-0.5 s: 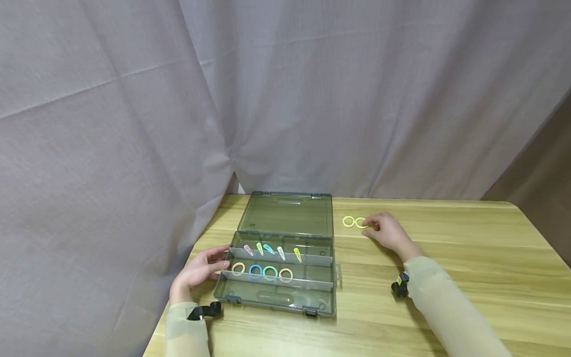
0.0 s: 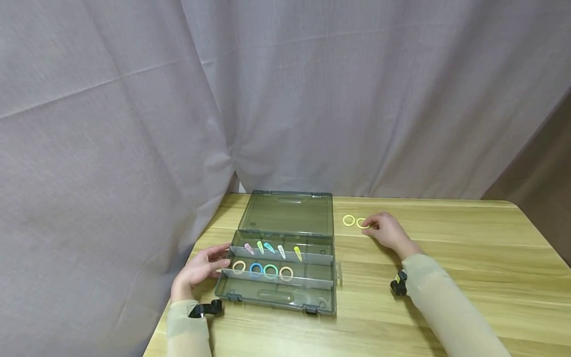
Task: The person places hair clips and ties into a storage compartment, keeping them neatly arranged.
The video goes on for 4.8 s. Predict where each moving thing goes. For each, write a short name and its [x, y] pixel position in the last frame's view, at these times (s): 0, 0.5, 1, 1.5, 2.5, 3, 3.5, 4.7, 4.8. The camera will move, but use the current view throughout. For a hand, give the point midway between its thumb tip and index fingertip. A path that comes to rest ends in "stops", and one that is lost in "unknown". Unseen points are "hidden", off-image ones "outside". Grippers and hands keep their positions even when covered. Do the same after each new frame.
yellow hair tie: [362, 223] [362, 223] [362, 223] [362, 223] [356, 228] [346, 236] [331, 245] [307, 263] [305, 265]
right hand: [371, 228] [370, 228] [371, 228] [372, 228] [367, 232] [359, 240] [345, 250] [321, 267] [319, 268]

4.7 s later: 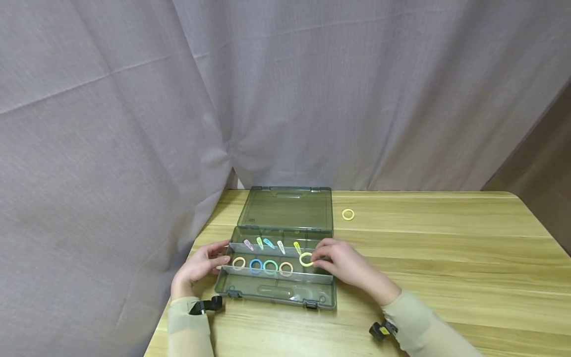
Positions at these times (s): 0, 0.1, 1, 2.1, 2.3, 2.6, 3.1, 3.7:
right hand: [321, 262] [319, 263] [315, 266] [316, 265] [316, 265] [318, 264] [345, 227] [357, 215]

